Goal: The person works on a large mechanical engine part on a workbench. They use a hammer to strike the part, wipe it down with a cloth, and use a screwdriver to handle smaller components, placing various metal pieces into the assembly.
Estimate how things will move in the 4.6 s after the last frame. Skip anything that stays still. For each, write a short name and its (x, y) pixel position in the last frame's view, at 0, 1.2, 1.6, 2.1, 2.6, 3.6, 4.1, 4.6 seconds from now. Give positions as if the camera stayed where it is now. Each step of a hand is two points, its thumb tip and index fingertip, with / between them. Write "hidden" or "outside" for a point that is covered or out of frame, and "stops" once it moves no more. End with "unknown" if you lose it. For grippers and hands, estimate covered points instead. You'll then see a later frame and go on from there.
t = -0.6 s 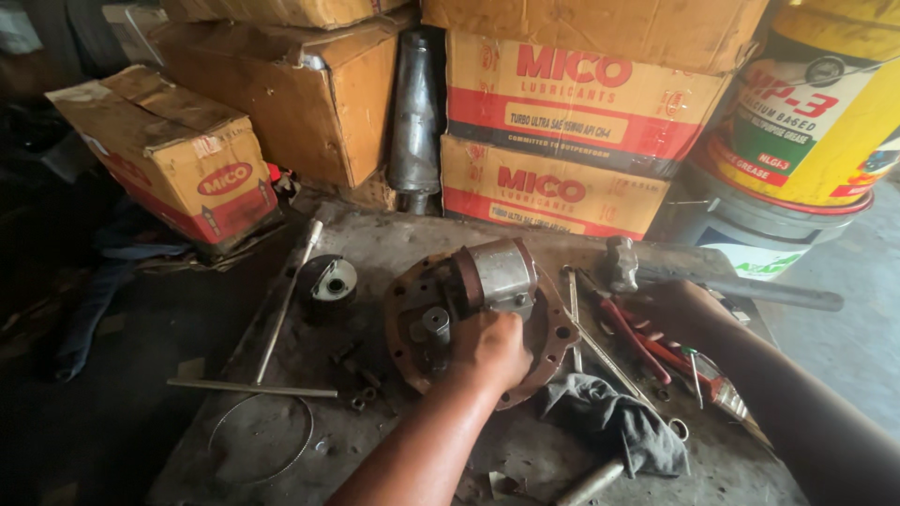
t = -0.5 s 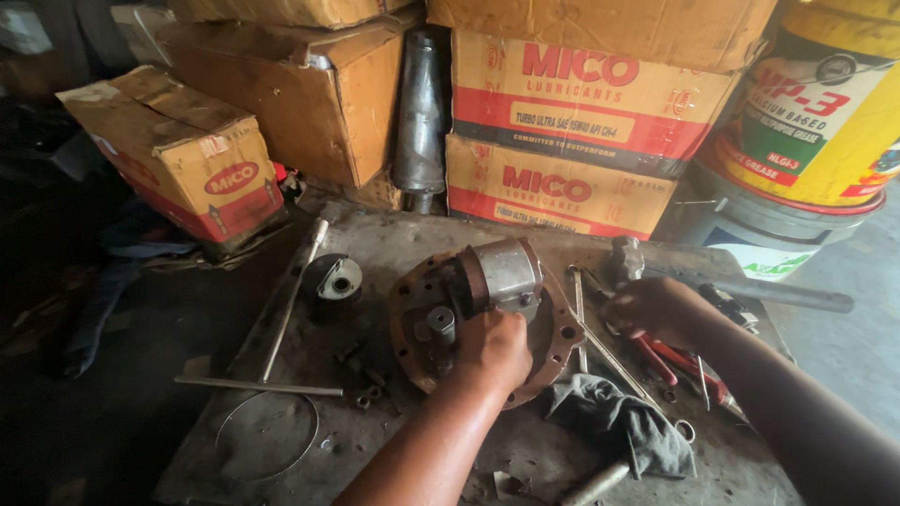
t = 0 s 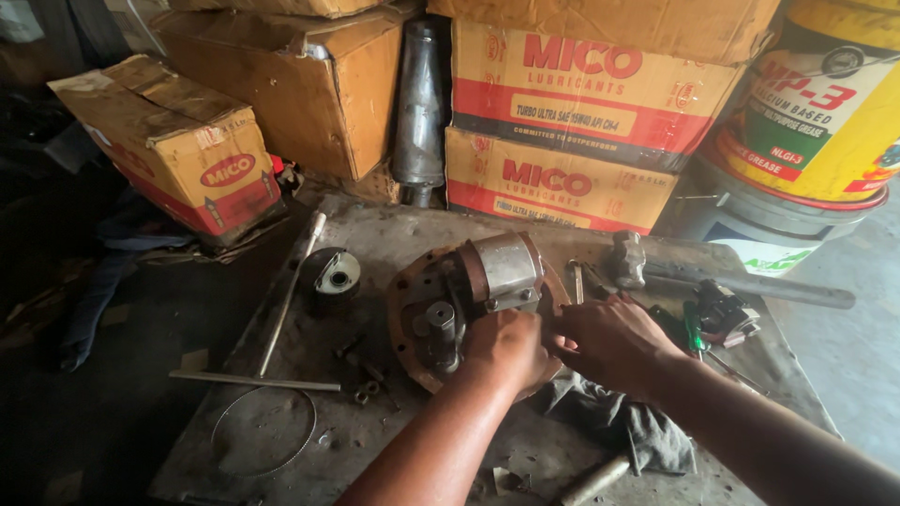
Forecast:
round metal engine part with pump: (477, 315) (486, 318) (483, 318) (504, 320) (496, 323) (496, 323) (501, 318) (498, 325)
dark grey cloth: (626, 426) (626, 426) (626, 426) (613, 284) (527, 242) (447, 263) (457, 282) (446, 315)
left hand: (553, 364)/(539, 345) (495, 235)/(496, 290) (640, 257)/(613, 280) (523, 210)/(504, 251) (513, 193)/(514, 219) (458, 278)/(447, 274) (455, 302)/(450, 271) (460, 356)/(454, 337)
right hand: (555, 346)/(570, 348) (565, 329)/(583, 347) (624, 338)/(611, 333) (655, 263)/(627, 270) (544, 283)/(540, 221) (529, 278)/(540, 244) (546, 267)/(539, 268) (527, 280)/(529, 275)

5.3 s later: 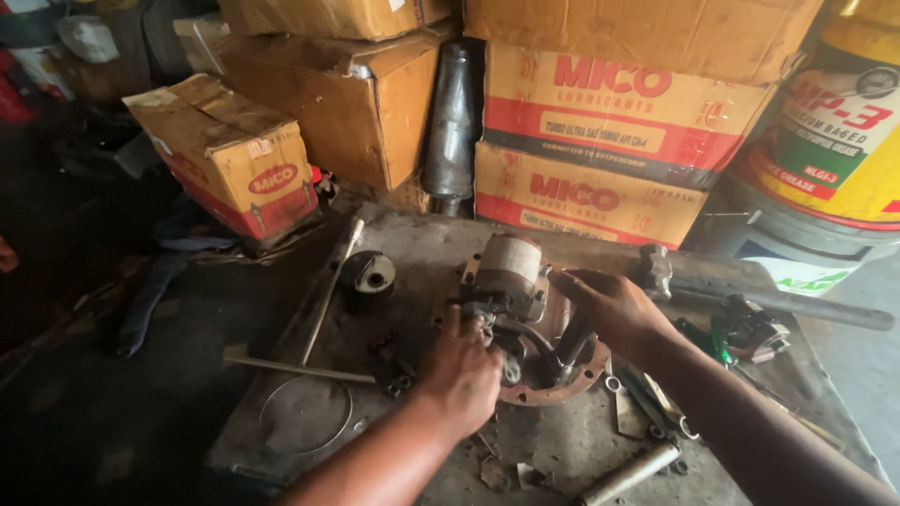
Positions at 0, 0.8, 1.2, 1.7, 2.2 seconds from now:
dark grey cloth: (489, 342) (509, 351) (509, 345) (512, 348) (503, 348)
left hand: (491, 371)/(487, 345) (519, 397)/(492, 360) (523, 368)/(502, 313) (528, 384)/(504, 309) (517, 380)/(482, 320)

